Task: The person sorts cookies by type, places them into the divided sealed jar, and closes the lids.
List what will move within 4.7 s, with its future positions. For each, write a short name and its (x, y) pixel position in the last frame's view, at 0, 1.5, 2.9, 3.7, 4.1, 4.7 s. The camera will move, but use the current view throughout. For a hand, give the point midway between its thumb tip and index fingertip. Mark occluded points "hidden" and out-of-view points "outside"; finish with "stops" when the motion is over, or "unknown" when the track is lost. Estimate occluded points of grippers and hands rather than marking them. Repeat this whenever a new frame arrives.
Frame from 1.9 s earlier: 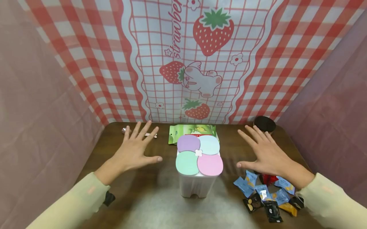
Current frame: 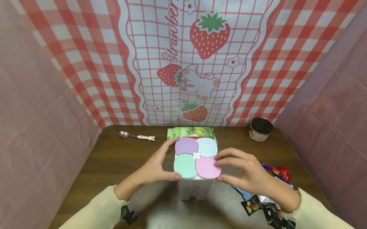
pink jar lid: (208, 167) (210, 164) (206, 152) stops
left hand: (181, 155) (182, 155) (187, 150) (201, 159) stops
right hand: (215, 171) (218, 168) (213, 145) (212, 143) (212, 143) (235, 137)

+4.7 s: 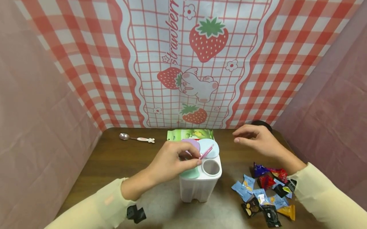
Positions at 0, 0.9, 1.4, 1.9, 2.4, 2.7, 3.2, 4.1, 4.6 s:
dark blue foil cookie packet: (260, 170) (260, 170) (259, 170) (257, 170) (258, 168) (258, 169) (258, 169) (251, 157) (236, 152)
right hand: (234, 138) (257, 162) (258, 166) (255, 165) (254, 164) (255, 163) (256, 167) (252, 154) (242, 149)

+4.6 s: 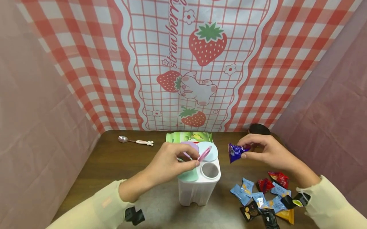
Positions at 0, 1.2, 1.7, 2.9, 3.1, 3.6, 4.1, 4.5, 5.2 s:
dark blue foil cookie packet: (236, 152) (210, 165) (210, 167) hidden hidden hidden hidden hidden hidden
right hand: (240, 151) (215, 164) (213, 170) (226, 164) (241, 156) (270, 159) (279, 169) (280, 173) (279, 175)

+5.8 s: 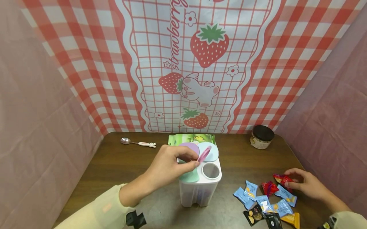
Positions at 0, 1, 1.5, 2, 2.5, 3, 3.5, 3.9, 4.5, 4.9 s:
red foil cookie packet: (284, 181) (262, 163) (249, 155) (232, 157) (217, 163) (214, 165) (213, 169) (211, 169) (210, 170) hidden
right hand: (284, 179) (263, 160) (250, 153) (235, 155) (219, 160) (215, 164) (212, 168) (213, 171) (213, 170) (216, 169)

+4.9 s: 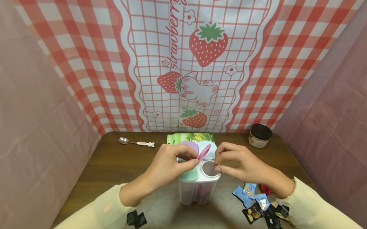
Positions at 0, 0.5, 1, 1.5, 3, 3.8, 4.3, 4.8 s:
red foil cookie packet: (266, 189) (266, 189) (266, 189) (266, 189) (266, 187) (266, 179) (259, 168) (244, 159)
right hand: (215, 168) (243, 164) (263, 177) (270, 183) (266, 186) (265, 175) (257, 163) (243, 155)

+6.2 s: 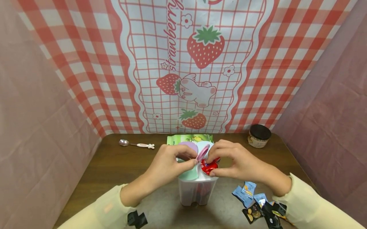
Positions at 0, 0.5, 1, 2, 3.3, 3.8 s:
right hand: (208, 169) (210, 170) (208, 172) (207, 173) (211, 146) (213, 153)

